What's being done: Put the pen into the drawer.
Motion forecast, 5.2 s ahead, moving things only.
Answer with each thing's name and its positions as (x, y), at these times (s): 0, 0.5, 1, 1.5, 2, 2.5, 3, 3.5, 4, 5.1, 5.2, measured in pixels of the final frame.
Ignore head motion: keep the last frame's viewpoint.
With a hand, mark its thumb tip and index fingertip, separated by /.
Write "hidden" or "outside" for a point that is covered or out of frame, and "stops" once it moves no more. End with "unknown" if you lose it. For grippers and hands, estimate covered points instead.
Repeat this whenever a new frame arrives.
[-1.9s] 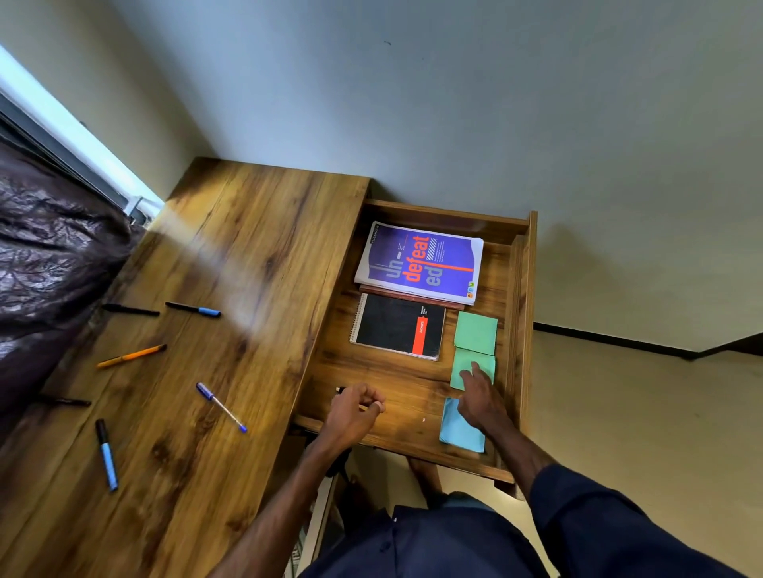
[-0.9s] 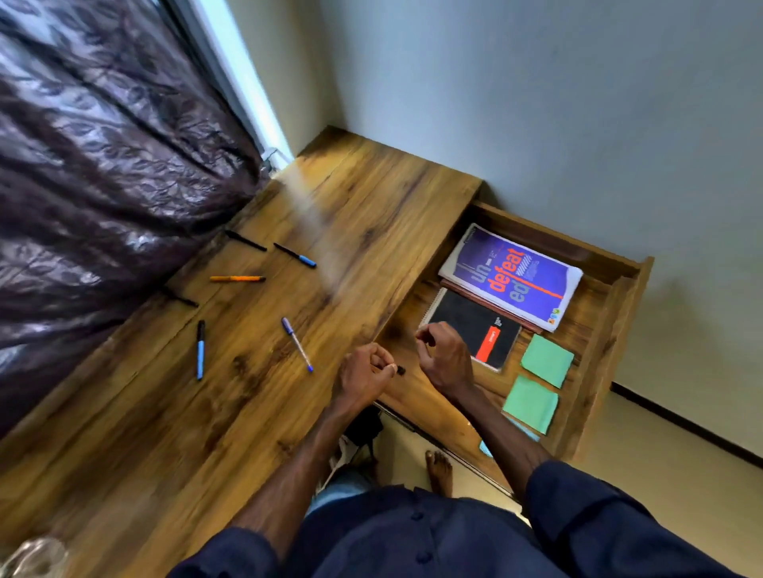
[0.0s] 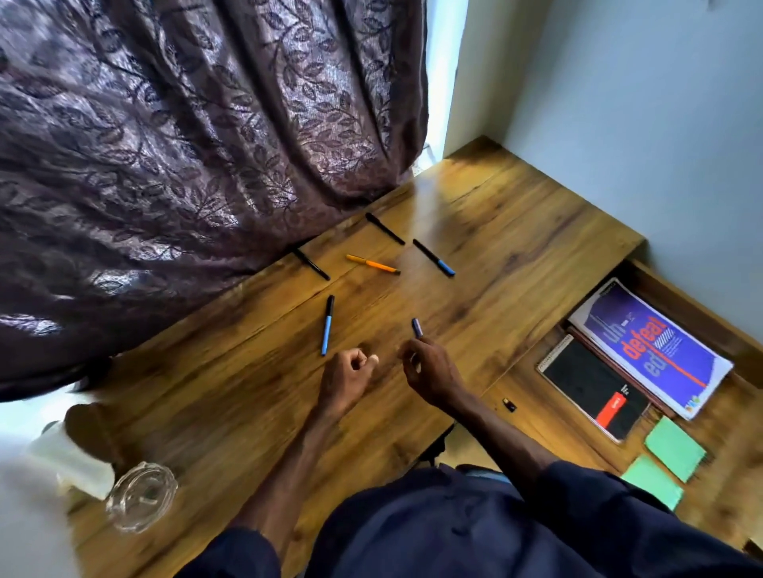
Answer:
orange pen: (373, 263) (373, 263) (373, 263) (368, 262) (381, 284) (510, 348) (561, 424) (532, 414) (518, 430) (529, 437) (529, 437)
blue pen with black cap: (327, 325) (327, 325) (328, 318) (328, 318) (342, 341) (464, 358) (537, 419) (530, 420) (527, 418) (544, 415) (548, 413)
left hand: (375, 356)/(360, 374) (357, 345)/(354, 343) (332, 321)/(322, 322) (329, 322)/(322, 322) (343, 343)/(333, 339) (471, 361)/(462, 359) (547, 424)/(536, 420) (541, 420)/(533, 417) (540, 420)/(529, 417) (553, 418)/(539, 414) (555, 414)/(544, 411)
right hand: (412, 361)/(404, 359) (400, 338)/(389, 335) (381, 333)/(383, 332) (379, 268)/(375, 266) (389, 291)/(388, 291) (510, 360)/(510, 352) (564, 437)/(563, 428) (538, 420)/(536, 413) (527, 436)/(523, 433) (557, 401)/(548, 403) (557, 405)/(551, 401)

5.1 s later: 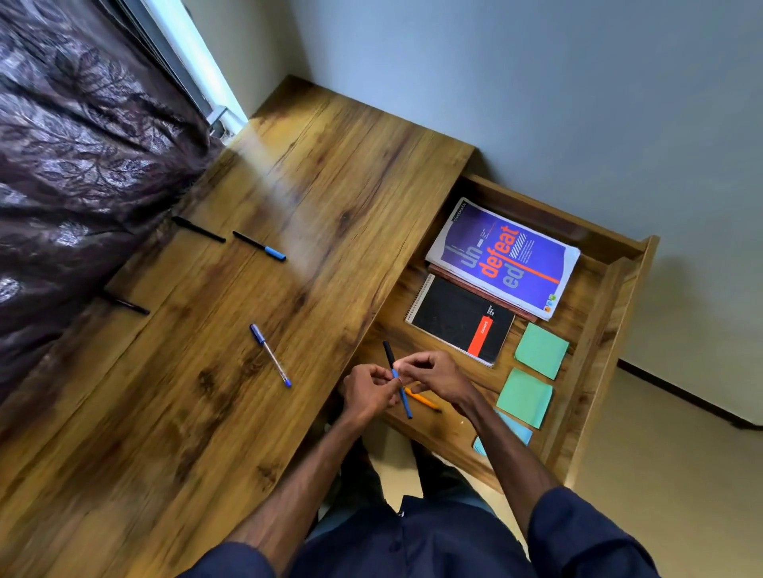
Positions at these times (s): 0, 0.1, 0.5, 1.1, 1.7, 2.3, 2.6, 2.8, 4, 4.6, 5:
blue pen with black cap: (397, 379) (401, 376) (418, 371) (414, 385) stops
black pen with blue cap: (260, 245) (260, 245) (260, 245) (260, 245) (260, 245) (260, 245) (260, 245) (256, 246) (287, 261) (350, 287) (426, 338)
black pen: (199, 229) (199, 229) (199, 229) (199, 229) (199, 229) (199, 229) (199, 229) (199, 229) (222, 249) (305, 304) (373, 330)
left hand: (403, 381)/(393, 380) (403, 377)/(396, 375) (386, 380)/(385, 375) (377, 387)/(375, 383) (376, 382)/(374, 380) (277, 337)/(278, 337) (222, 323)/(224, 321) (212, 320)/(213, 318) (223, 249)/(219, 252) (306, 303)/(299, 305) (375, 333)/(366, 332)
right hand: (399, 365)/(396, 368) (399, 370)/(399, 364) (415, 373)/(414, 365) (414, 386)/(413, 383) (407, 368)/(405, 365) (288, 316)/(288, 316) (261, 295)/(251, 293) (257, 271)/(251, 268) (292, 262)/(286, 256) (360, 259)/(353, 264) (410, 316)/(404, 311)

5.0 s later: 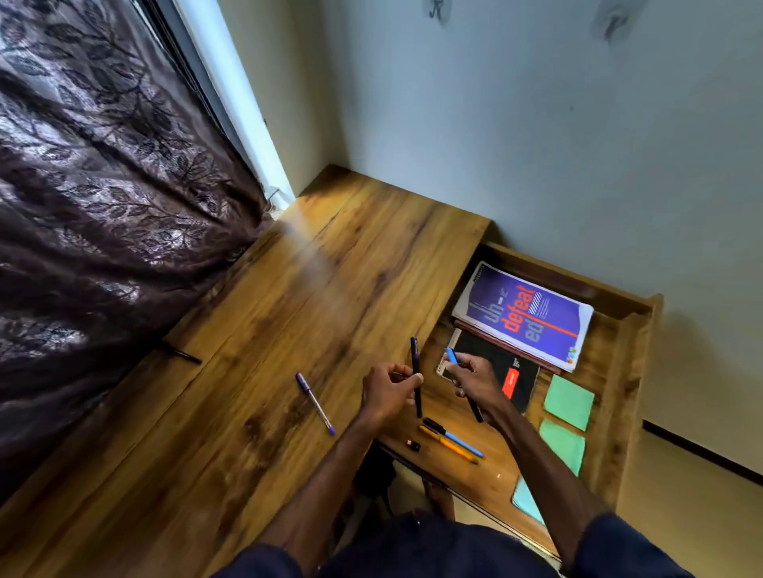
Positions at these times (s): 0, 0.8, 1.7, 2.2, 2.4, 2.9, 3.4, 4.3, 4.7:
black pen with blue cap: (464, 385) (456, 420) (450, 424) stops
black pen: (416, 377) (434, 409) (431, 411) (430, 410) (430, 410) (432, 409) (442, 401) (464, 417) (462, 418)
left hand: (419, 378)/(410, 378) (438, 410)/(431, 409) (435, 411)/(426, 410) (433, 408)/(424, 408) (434, 408)/(425, 409) (436, 407)/(427, 407) (443, 404)/(436, 402) (436, 420)/(435, 416) (436, 420)/(435, 417)
right hand: (449, 363)/(442, 360) (458, 419)/(452, 412) (447, 422)/(444, 421) (448, 424)/(446, 420) (449, 425)/(446, 419) (447, 397)/(444, 396) (442, 394)/(440, 392) (467, 420)/(465, 418) (465, 421)/(464, 423)

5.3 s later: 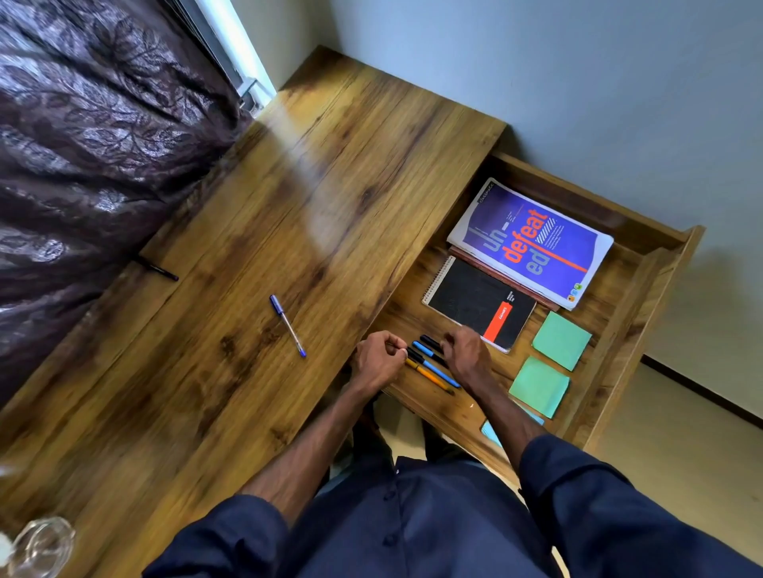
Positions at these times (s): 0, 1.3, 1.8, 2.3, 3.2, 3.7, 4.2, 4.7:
black pen: (157, 268) (157, 268) (146, 266) (202, 272) (351, 306) (399, 332) (454, 339) (452, 345)
clear pen with blue cap: (287, 325) (287, 325) (287, 325) (287, 325) (339, 313) (389, 326) (409, 327) (409, 333)
left hand: (406, 352)/(406, 348) (178, 338)/(171, 336) (156, 337)/(156, 334) (214, 321)/(208, 321) (335, 298)/(334, 308) (392, 311)/(388, 310) (407, 315)/(408, 322) (409, 323)/(411, 326)
right hand: (445, 340)/(445, 341) (213, 309)/(205, 309) (158, 276)/(163, 270) (212, 285)/(210, 281) (358, 330)/(356, 320) (393, 337)/(393, 328) (457, 349)/(457, 344) (461, 351)/(458, 347)

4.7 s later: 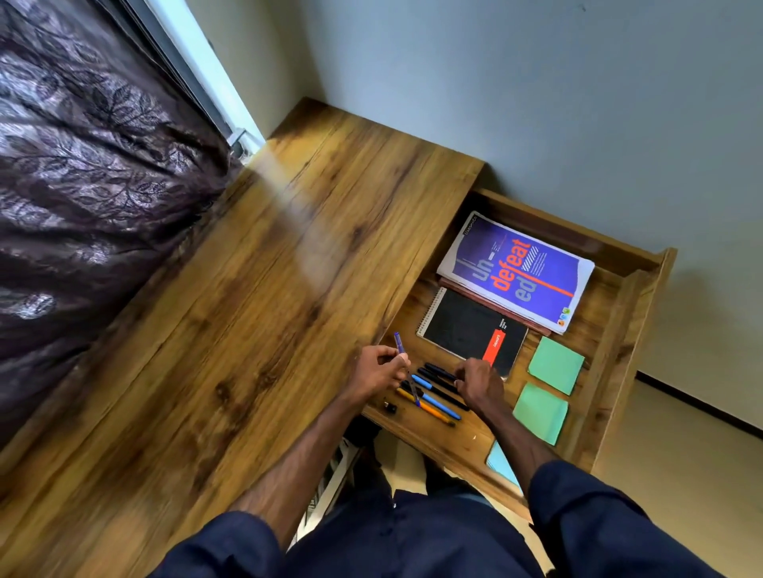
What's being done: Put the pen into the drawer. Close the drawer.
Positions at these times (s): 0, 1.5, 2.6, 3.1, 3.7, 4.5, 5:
clear pen with blue cap: (408, 368) (446, 352) (457, 370) stops
left hand: (407, 359)/(409, 362) (415, 356)/(415, 352) (412, 365)/(414, 364) (413, 362)/(415, 359) (439, 365)/(440, 363) (530, 443)/(534, 444) (644, 438)/(656, 460)
right hand: (459, 382)/(456, 378) (444, 362)/(444, 355) (466, 373)/(462, 372) (465, 371)/(464, 371) (468, 360)/(470, 358) (551, 428)/(551, 432) (643, 407)/(636, 403)

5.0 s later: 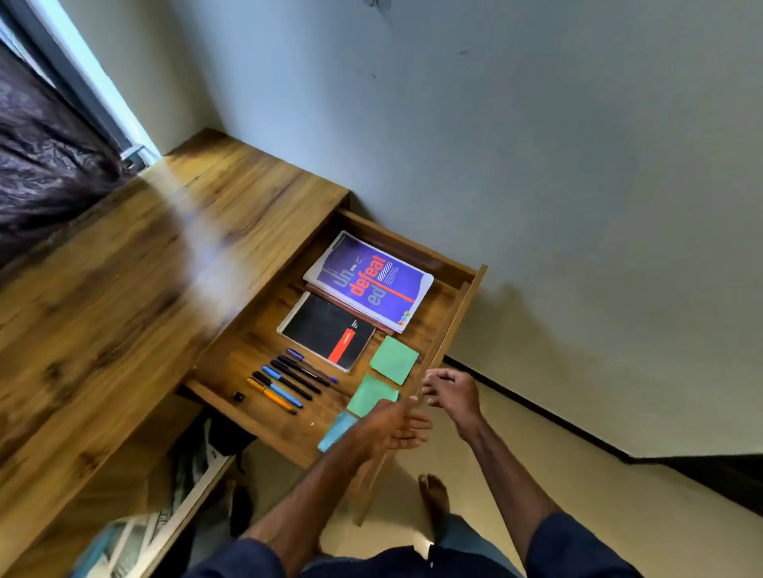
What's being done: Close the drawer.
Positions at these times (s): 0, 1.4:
wooden drawer: (343, 343) (303, 307)
left hand: (417, 399)/(429, 420) (275, 323)/(327, 334)
right hand: (430, 379)/(427, 378) (352, 261)/(353, 296)

